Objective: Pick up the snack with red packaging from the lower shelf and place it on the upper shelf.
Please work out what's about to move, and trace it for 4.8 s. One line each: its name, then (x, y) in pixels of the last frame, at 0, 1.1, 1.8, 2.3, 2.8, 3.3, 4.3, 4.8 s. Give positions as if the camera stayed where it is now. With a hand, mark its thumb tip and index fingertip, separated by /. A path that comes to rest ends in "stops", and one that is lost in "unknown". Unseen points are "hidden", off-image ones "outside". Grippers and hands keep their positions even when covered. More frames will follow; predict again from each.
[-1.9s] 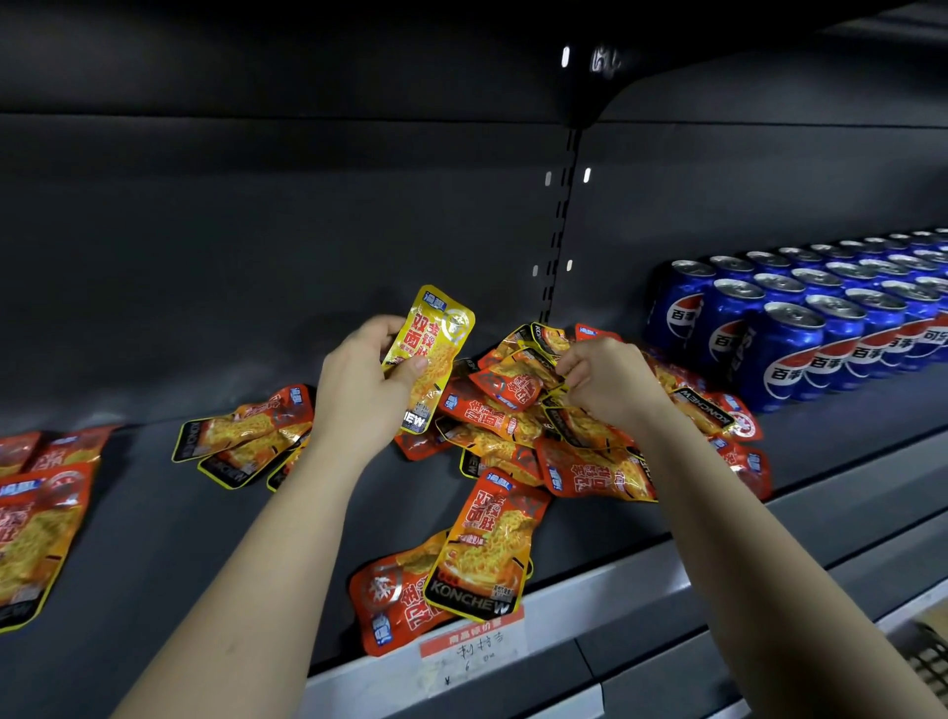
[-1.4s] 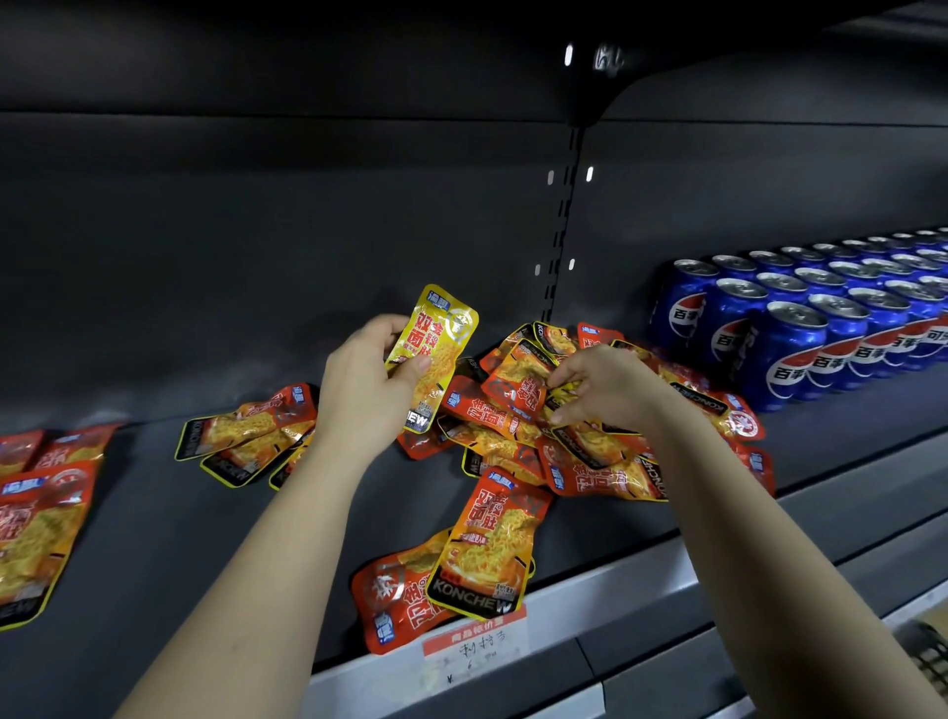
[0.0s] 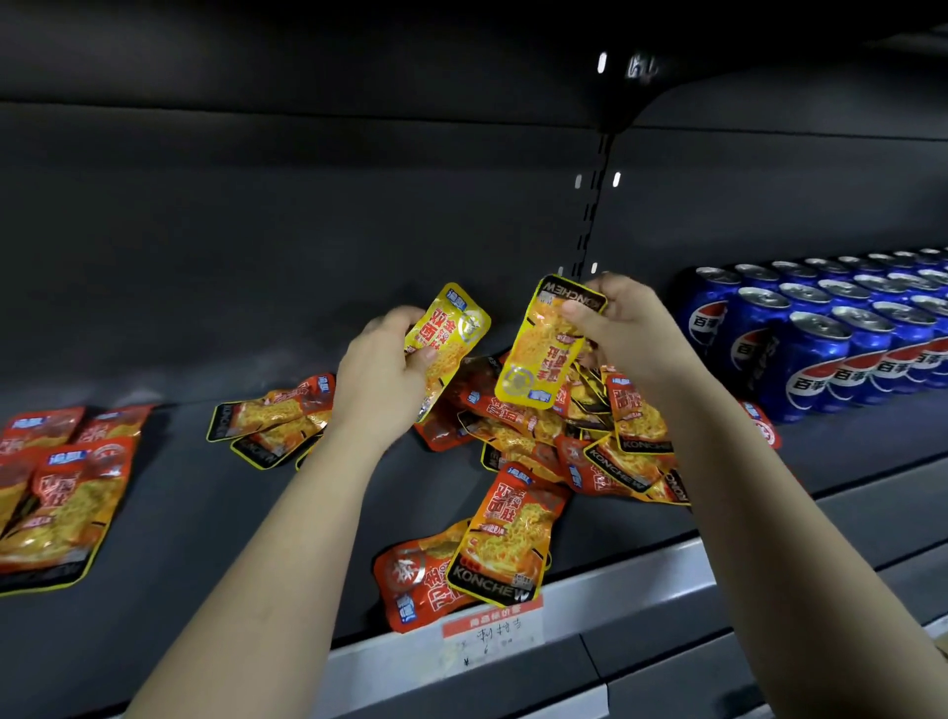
yellow snack packet: (443, 344) outside outside outside outside outside outside outside
yellow snack packet: (548, 342) outside outside outside outside outside stops
left hand: (427, 347)/(426, 315) outside outside outside outside outside outside outside
right hand: (561, 304)/(562, 307) outside outside outside outside outside outside outside

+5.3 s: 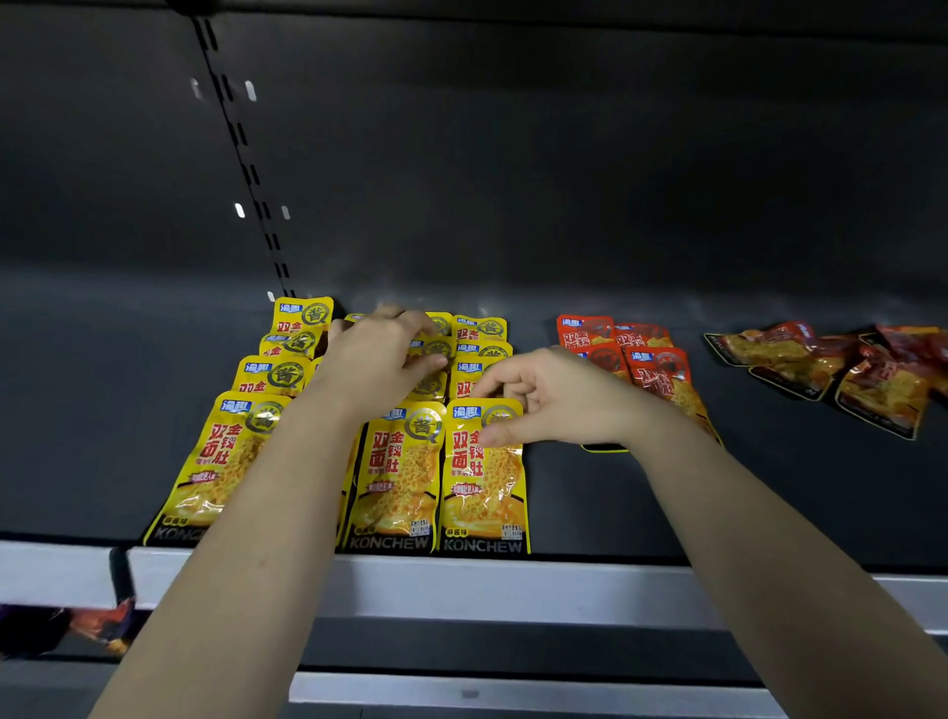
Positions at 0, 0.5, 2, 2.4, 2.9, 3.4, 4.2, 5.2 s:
red snack packet: (758, 344) (758, 344) (758, 344) (768, 355) (784, 336) (738, 308) (736, 298) (569, 354)
red snack packet: (801, 369) (801, 369) (801, 369) (801, 369) (801, 369) (819, 398) (829, 321) (626, 454)
left hand: (444, 350)/(433, 323) (444, 349)/(435, 325) (777, 325)/(764, 298) (732, 345)/(726, 319) (791, 360)/(768, 327) (767, 285)/(739, 299) (747, 311)/(731, 311) (562, 365)/(558, 345)
right hand: (474, 437)/(468, 400) (473, 450)/(489, 404) (760, 345)/(783, 317) (776, 367)/(785, 328) (801, 322)/(812, 307) (813, 410)/(787, 347) (802, 349)/(805, 312) (611, 420)/(638, 354)

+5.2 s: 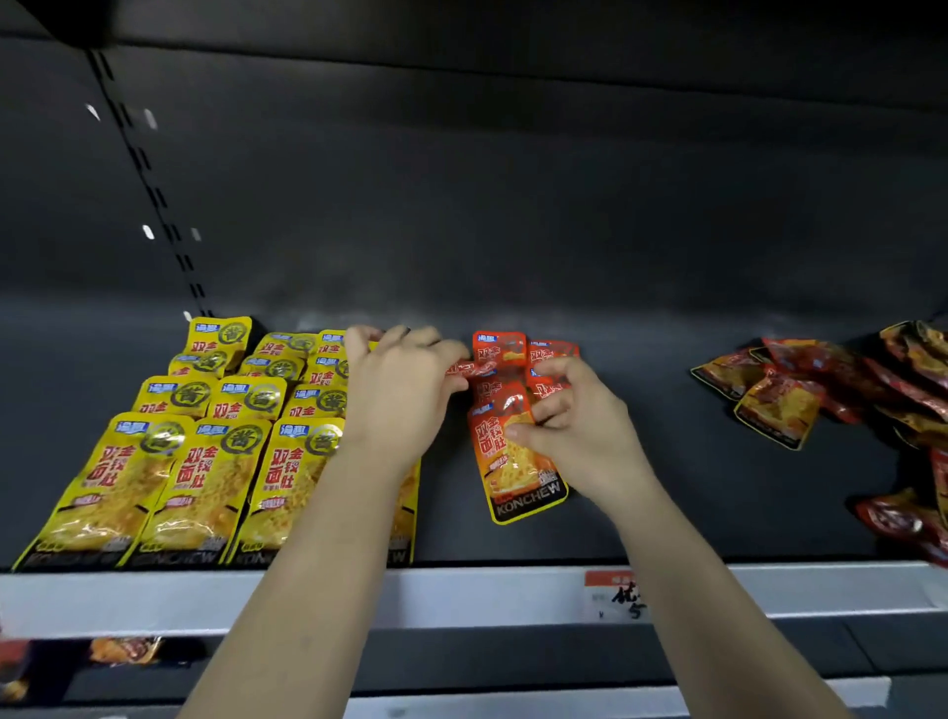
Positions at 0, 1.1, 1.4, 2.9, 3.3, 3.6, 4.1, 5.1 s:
red snack packet: (468, 369) (484, 354) (495, 438) (520, 488) (523, 489) stops
red snack packet: (514, 463) (515, 406) stops
left hand: (462, 380)/(458, 360) (494, 364)/(467, 360) (511, 427)/(487, 372) (534, 473)/(500, 405) (536, 470)/(504, 400) (540, 470)/(507, 398) (543, 471)/(513, 394) (780, 371)/(757, 337)
right hand: (505, 431)/(531, 369) (546, 404)/(538, 393) (573, 394)/(561, 388) (621, 440)/(610, 426) (622, 440)/(610, 426) (621, 440)/(612, 426) (621, 440)/(611, 425) (794, 375)/(782, 359)

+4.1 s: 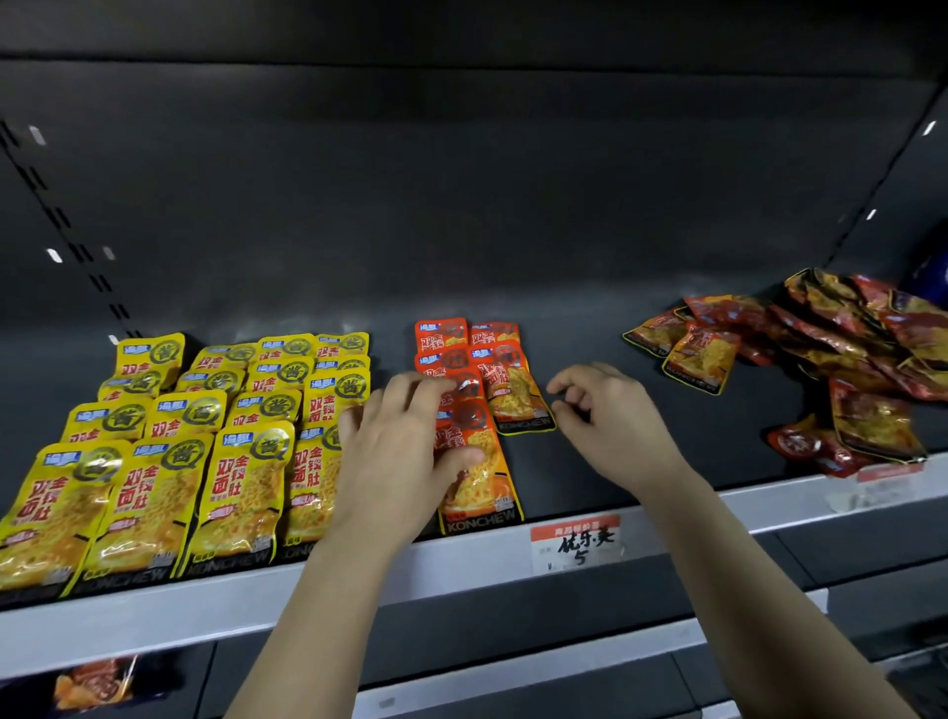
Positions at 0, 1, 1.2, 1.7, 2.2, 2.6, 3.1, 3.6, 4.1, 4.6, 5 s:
red snack packet: (702, 356) (702, 356) (699, 357) (721, 339) (687, 298) (646, 304) (642, 307) (641, 308) (639, 310) (644, 307) (629, 304)
red snack packet: (658, 332) (658, 332) (658, 332) (658, 332) (658, 332) (659, 335) (661, 341) (656, 357) (659, 363) (665, 348) (687, 314)
left hand: (487, 442)/(452, 374) (695, 323)/(673, 296) (675, 329)/(658, 302) (677, 323)/(649, 300) (670, 314)/(653, 314) (620, 310)/(608, 296) (617, 313)/(604, 301) (615, 316)/(603, 301) (611, 318)/(599, 301) (615, 313)/(615, 290) (607, 312)/(595, 295)
right hand: (561, 405)/(550, 392) (711, 327)/(700, 314) (691, 349)/(686, 311) (700, 345)/(701, 287) (675, 313)/(675, 262) (682, 320)/(687, 319) (675, 342)/(655, 328) (670, 347)/(653, 340) (653, 358)/(669, 328) (669, 359)/(653, 313) (675, 301)/(674, 282)

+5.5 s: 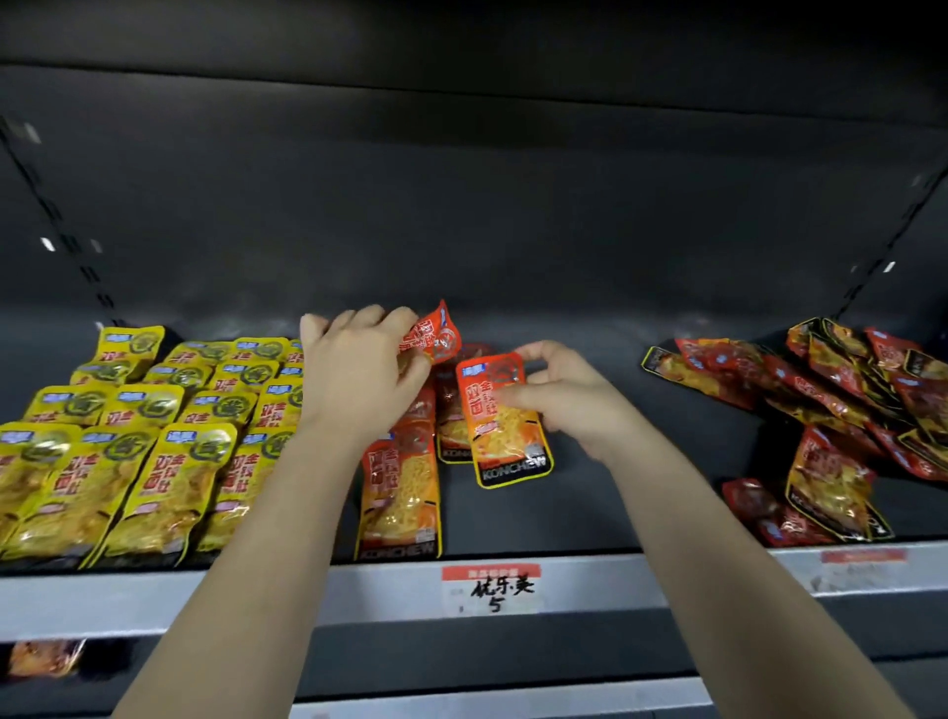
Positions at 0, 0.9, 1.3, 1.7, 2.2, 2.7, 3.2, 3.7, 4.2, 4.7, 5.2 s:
red snack packet: (427, 340) (412, 345) (412, 338) (414, 359) (467, 475) (470, 472) (471, 484) stops
red snack packet: (502, 420) (472, 449) (472, 451) (470, 418) stops
left hand: (415, 349)/(403, 336) (403, 352)/(391, 336) (403, 344)/(390, 323) (421, 350)/(399, 298) (477, 467)/(474, 414) (485, 442)/(467, 413) (486, 461)/(465, 433) (486, 453)/(459, 436) (480, 444)/(473, 402) (491, 408)/(482, 387) (684, 375)/(676, 346)
right hand: (494, 397)/(505, 363) (472, 427)/(486, 390) (469, 433)/(497, 397) (519, 378)/(529, 381) (541, 391)/(537, 390) (546, 388)/(542, 387) (545, 391)/(540, 389) (544, 391)/(541, 388) (542, 392)/(539, 389) (561, 404)/(558, 397) (751, 380)/(739, 370)

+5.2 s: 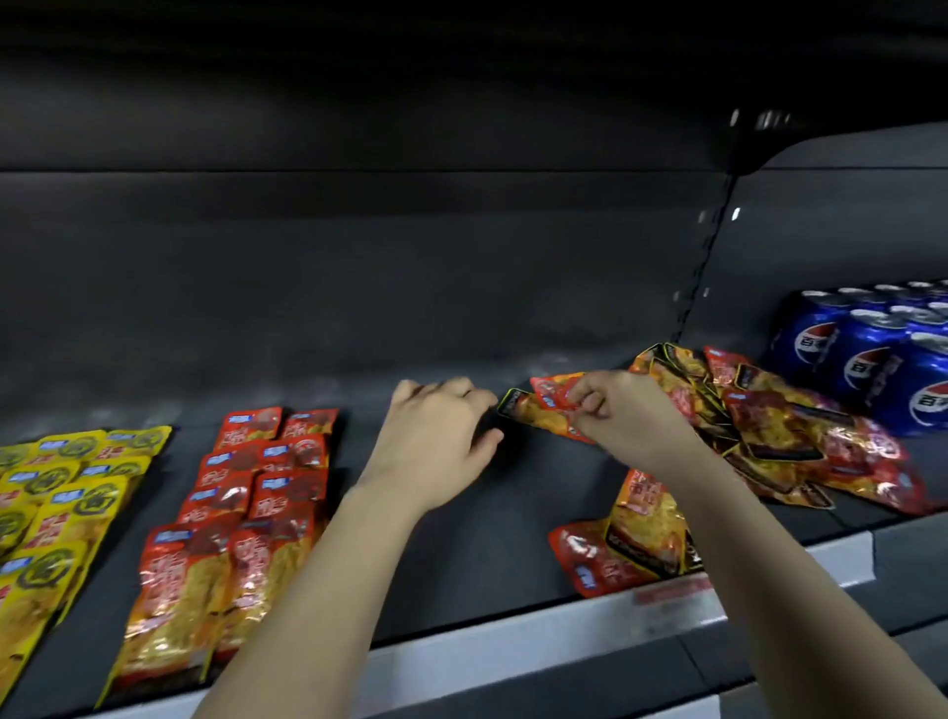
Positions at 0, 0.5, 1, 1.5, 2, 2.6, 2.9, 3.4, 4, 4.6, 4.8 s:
red snack packet: (650, 519) (654, 522) (578, 452) (506, 398) (485, 389) (487, 385) (492, 395) (428, 372) (315, 376) (335, 380) (330, 379)
red snack packet: (600, 557) (600, 557) (600, 557) (600, 557) (578, 502) (562, 433) (561, 426) (530, 393) (382, 438) (363, 442) (359, 442)
left hand: (500, 424)/(498, 394) (529, 413)/(529, 407) (589, 415)/(571, 377) (484, 410)/(492, 368) (457, 401)/(467, 379) (467, 400)/(468, 380) (480, 404)/(475, 390) (420, 377)/(407, 353) (307, 385)/(294, 355) (332, 386)/(322, 362) (327, 386)/(311, 358)
right hand: (578, 417)/(568, 408) (606, 485)/(604, 483) (568, 439)/(563, 432) (565, 360)/(569, 349) (563, 514)/(539, 479) (536, 445)/(532, 416) (539, 433)/(538, 416) (517, 386)/(518, 381) (388, 439)/(408, 403) (371, 433)/(378, 402) (367, 433)/(380, 404)

